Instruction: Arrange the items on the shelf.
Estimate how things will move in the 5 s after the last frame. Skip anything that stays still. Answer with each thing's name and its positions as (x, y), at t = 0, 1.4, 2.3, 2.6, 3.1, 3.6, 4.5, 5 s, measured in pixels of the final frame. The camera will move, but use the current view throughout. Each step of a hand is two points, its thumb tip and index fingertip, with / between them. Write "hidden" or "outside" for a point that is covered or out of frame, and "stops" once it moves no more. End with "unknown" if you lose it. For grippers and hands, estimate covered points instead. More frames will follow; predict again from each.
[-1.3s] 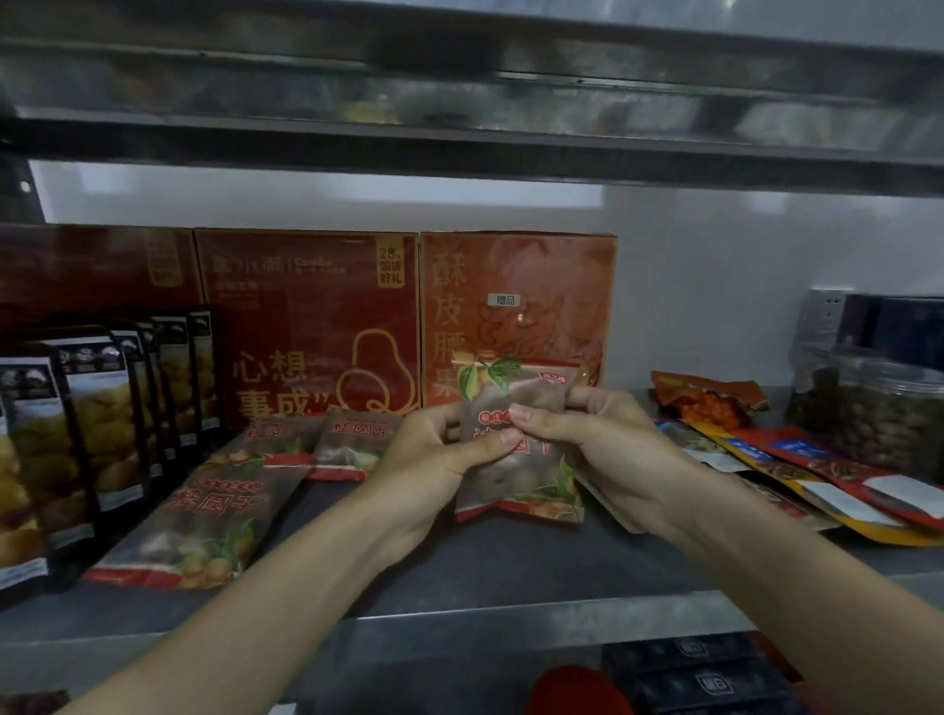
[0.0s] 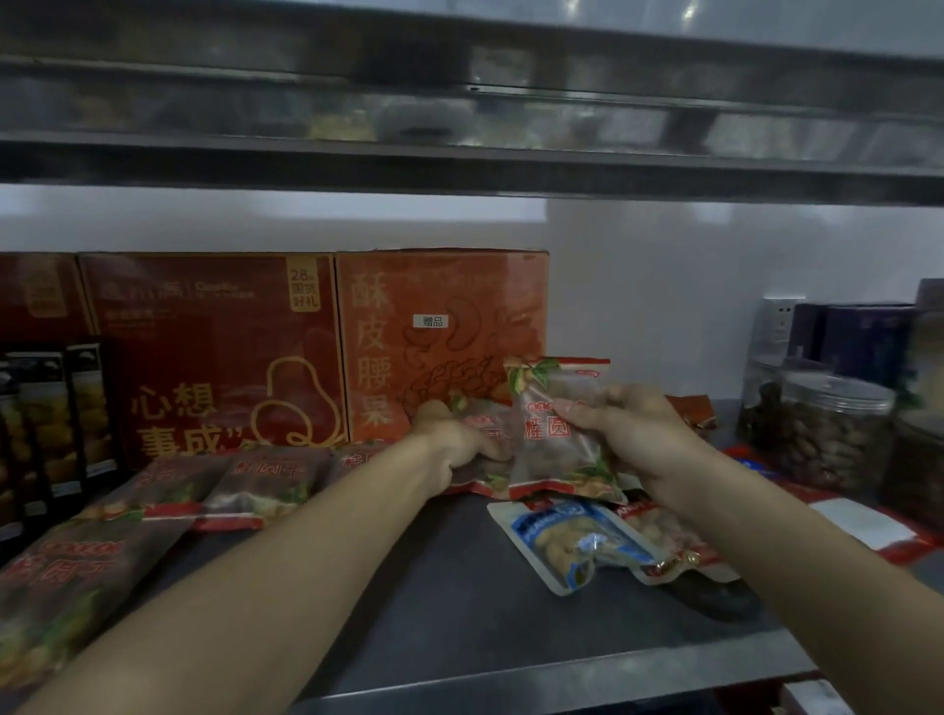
dried longan packet: (561, 427) (419, 455) (355, 530) (247, 577) (171, 594) (203, 571) (218, 601) (218, 601)
dried longan packet: (479, 447) (313, 471) (169, 501) (46, 503) outside outside (254, 484) (326, 472)
left hand: (511, 458)/(483, 428) (368, 469)/(369, 443) (230, 466)/(239, 442) (147, 432)/(151, 426) (103, 426)/(104, 414) (5, 480)/(49, 461) (278, 417)/(300, 400) (338, 409)/(355, 397)
right hand: (556, 408)/(563, 408) (439, 406)/(434, 398) (366, 495)/(367, 489) (274, 535)/(277, 517) (238, 544)/(237, 530) (215, 536)/(260, 516) (294, 409)/(280, 413) (338, 411)/(363, 388)

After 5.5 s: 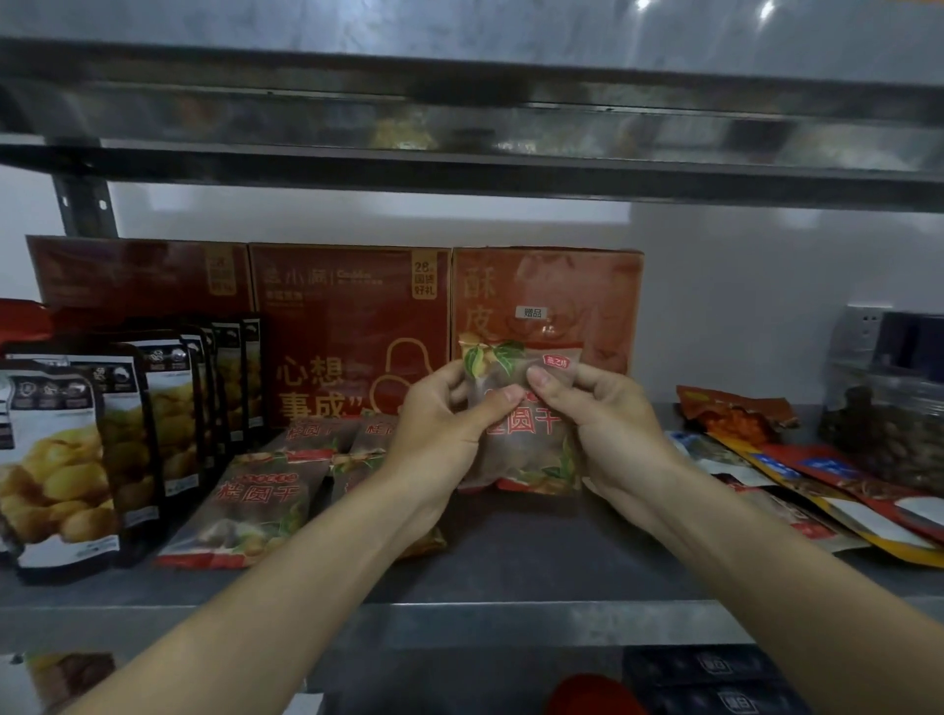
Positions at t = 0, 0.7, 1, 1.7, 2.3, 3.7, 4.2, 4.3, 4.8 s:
dried longan packet: (521, 419) (504, 448) (496, 462) (498, 506) (517, 488) stops
orange nut pouch: (735, 414) (735, 414) (735, 414) (735, 414) (735, 414) (743, 354) (712, 353) stops
left hand: (524, 391)/(520, 365) (518, 475)/(494, 418) (508, 439)/(463, 375) (517, 479)/(507, 400) (786, 444)/(755, 339) (718, 399)/(677, 339) (686, 406)/(656, 313) stops
right hand: (530, 372)/(514, 368) (500, 404)/(495, 412) (487, 418)/(489, 426) (515, 435)/(538, 374) (787, 416)/(782, 312) (731, 383)/(780, 344) (719, 385)/(753, 329) (719, 390)/(752, 332) (719, 389)/(750, 338)

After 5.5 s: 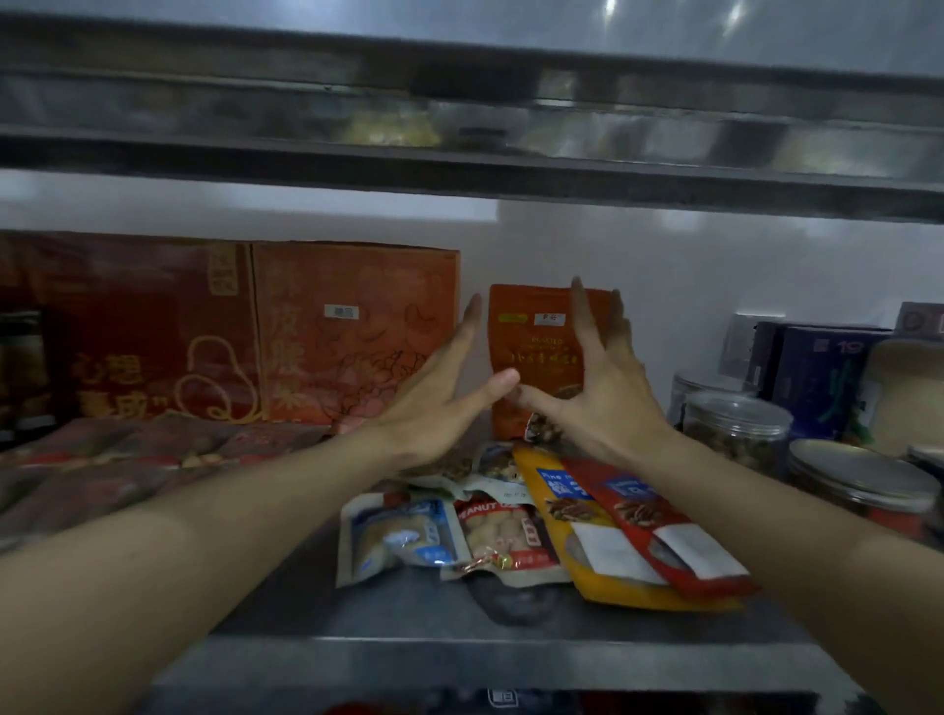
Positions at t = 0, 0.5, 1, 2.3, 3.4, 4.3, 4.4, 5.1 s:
green peanut packet: (443, 472) (441, 469) (397, 425) (359, 360) (320, 455) stops
blue peanut packet: (398, 537) (398, 537) (398, 537) (398, 537) (398, 537) (401, 536) (405, 528) (358, 506)
left hand: (518, 369)/(482, 291) (414, 482)/(424, 469) (382, 377)/(378, 387) (352, 390)/(329, 356) (368, 413)/(375, 349) (359, 518)/(369, 466) (369, 520)/(380, 470) (308, 597)/(328, 470)
right hand: (504, 378)/(583, 271) (449, 486)/(452, 432) (416, 417)/(425, 405) (381, 378)/(410, 356) (359, 417)/(395, 350) (338, 539)/(410, 459) (348, 528)/(409, 455) (330, 601)/(353, 455)

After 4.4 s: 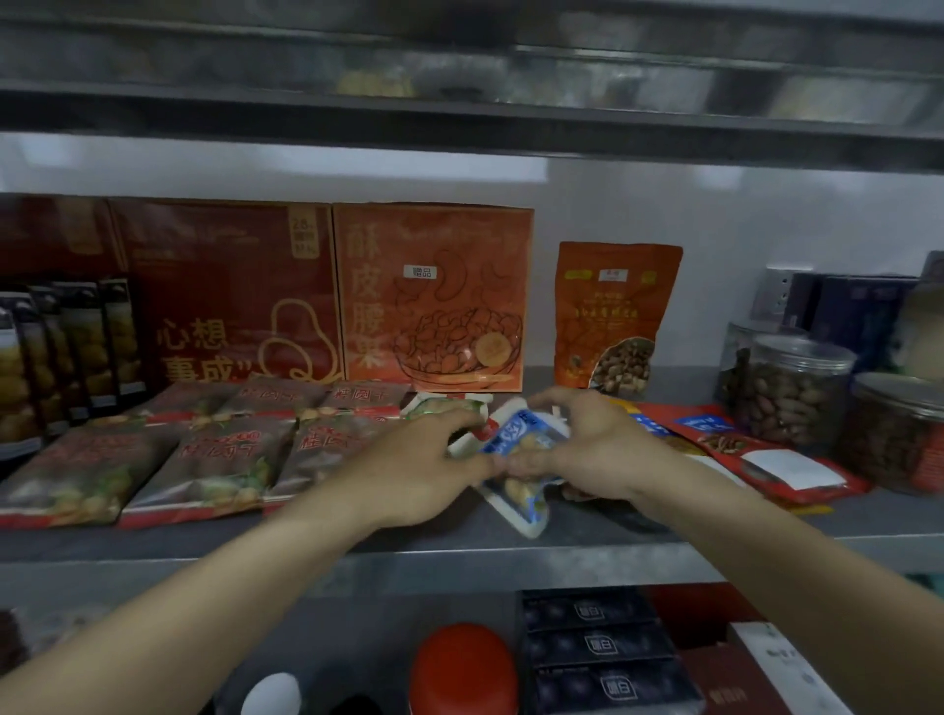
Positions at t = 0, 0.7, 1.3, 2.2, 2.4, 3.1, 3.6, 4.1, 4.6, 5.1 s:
blue peanut packet: (519, 463) (495, 439) (449, 456) (470, 474) stops
blue peanut packet: (575, 407) (575, 407) (575, 407) (584, 404) (592, 412) (591, 411) (604, 403) (603, 348) (625, 332) (644, 383)
red peanut packet: (619, 465) (619, 465) (619, 465) (619, 465) (619, 465) (619, 465) (619, 465) (619, 465) (619, 465) (630, 482)
yellow pine nut pouch: (649, 427) (649, 427) (649, 427) (649, 427) (649, 427) (733, 448) (738, 459) (728, 466) stops
red macadamia nut pouch: (749, 451) (749, 451) (749, 451) (749, 451) (749, 451) (756, 473) (750, 476) (751, 454) stops
left hand: (513, 450)/(500, 411) (485, 511)/(486, 405) (446, 468)/(448, 455) (579, 398)/(577, 345) (600, 404)/(585, 385) (597, 398)/(598, 410) (605, 396)/(609, 405) (594, 303)/(610, 323) (594, 369)/(604, 280) (649, 461)/(564, 430)
right hand: (491, 458)/(519, 398) (501, 514)/(500, 393) (449, 469)/(459, 428) (581, 428)/(570, 360) (602, 428)/(584, 387) (591, 427)/(599, 422) (596, 429)/(589, 387) (607, 355)/(597, 347) (618, 358)/(616, 340) (633, 402)/(634, 389)

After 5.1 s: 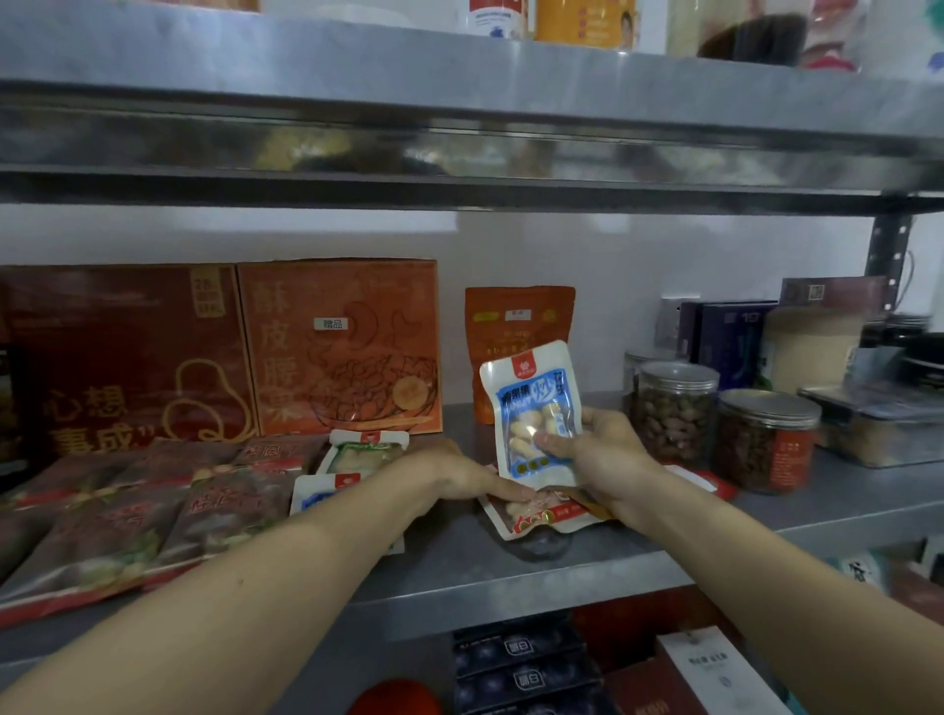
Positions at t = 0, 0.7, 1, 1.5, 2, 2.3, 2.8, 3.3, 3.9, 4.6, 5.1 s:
blue peanut packet: (327, 498) (327, 498) (327, 498) (327, 498) (327, 498) (377, 532) (368, 535) (363, 533) (367, 530) stops
blue peanut packet: (535, 417) (554, 375) (551, 377) (529, 434) (513, 469) (477, 500) (449, 502) (463, 505) (475, 497) stops
red peanut packet: (534, 512) (493, 434) (456, 397) (459, 425) (447, 463) (456, 438) stops
yellow pine nut pouch: (593, 504) (593, 504) (593, 504) (593, 504) (593, 504) (593, 504) (593, 504) (593, 504) (593, 504) (577, 477) (548, 415)
red macadamia nut pouch: (701, 484) (701, 484) (701, 484) (701, 484) (701, 484) (701, 484) (701, 484) (701, 484) (701, 484) (647, 473) (675, 425)
left hand: (544, 491)/(476, 466) (490, 427)/(473, 387) (454, 396)/(429, 332) (459, 420)/(426, 366) (451, 451)/(454, 423) (418, 536)/(435, 461) (420, 495)/(414, 465) (449, 480)/(434, 455) (608, 443)/(599, 345) (599, 484)/(555, 430) (527, 455)/(545, 392)
right hand: (531, 435)/(533, 422) (551, 395)/(558, 368) (545, 390)/(561, 357) (522, 438)/(541, 409) (506, 472)/(522, 425) (461, 505)/(473, 490) (436, 503)/(452, 458) (423, 471)/(425, 439) (606, 444)/(617, 335) (636, 505)/(633, 437) (657, 474)/(674, 382)

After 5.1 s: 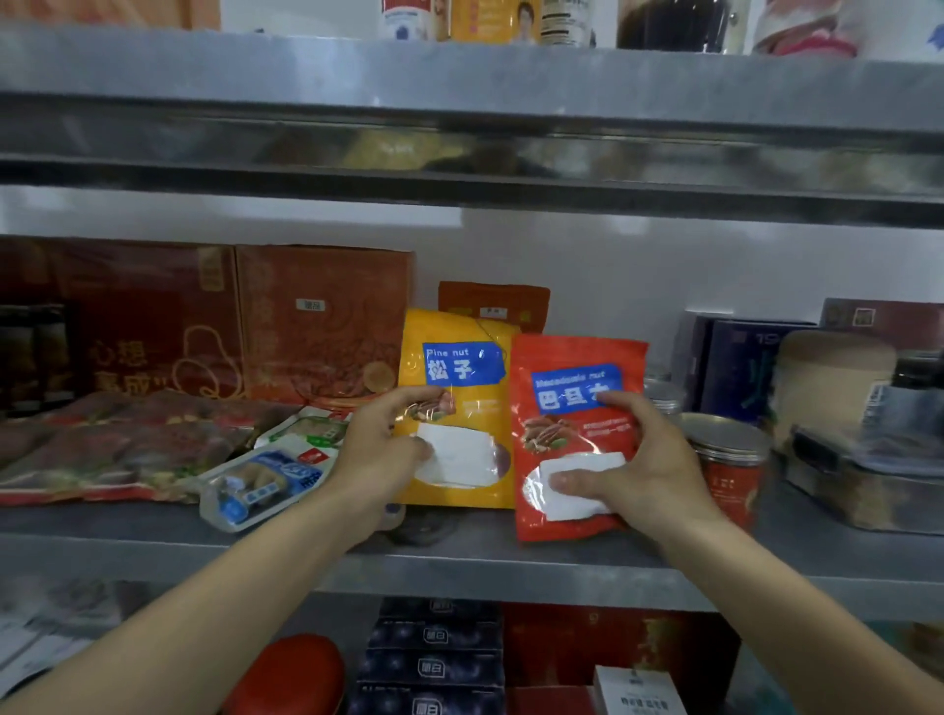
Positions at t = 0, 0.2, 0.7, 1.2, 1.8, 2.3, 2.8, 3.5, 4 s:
yellow pine nut pouch: (457, 410) (493, 451) hidden hidden hidden hidden (541, 536) hidden hidden
red macadamia nut pouch: (577, 436) (621, 376) (519, 483) (507, 470) (503, 477) stops
clear jar with yellow sticker: (626, 386) (626, 386) (626, 386) (626, 386) (626, 386) (626, 386) (626, 386) (581, 408) (581, 405)
left hand: (428, 445)/(450, 386) (469, 465)/(479, 421) (492, 461)/(493, 439) (504, 513)/(492, 473) (508, 459)/(499, 383) (591, 408)/(576, 332) (609, 351)/(611, 337) (599, 381)/(582, 358) (595, 378)/(574, 352)
right hand: (547, 484)/(593, 393) (588, 419)/(634, 341) (517, 492)/(532, 463) (501, 464)/(528, 470) (497, 434)/(537, 369) (582, 402)/(613, 312) (640, 350)/(653, 328) (575, 362)/(595, 376) (578, 361)/(595, 371)

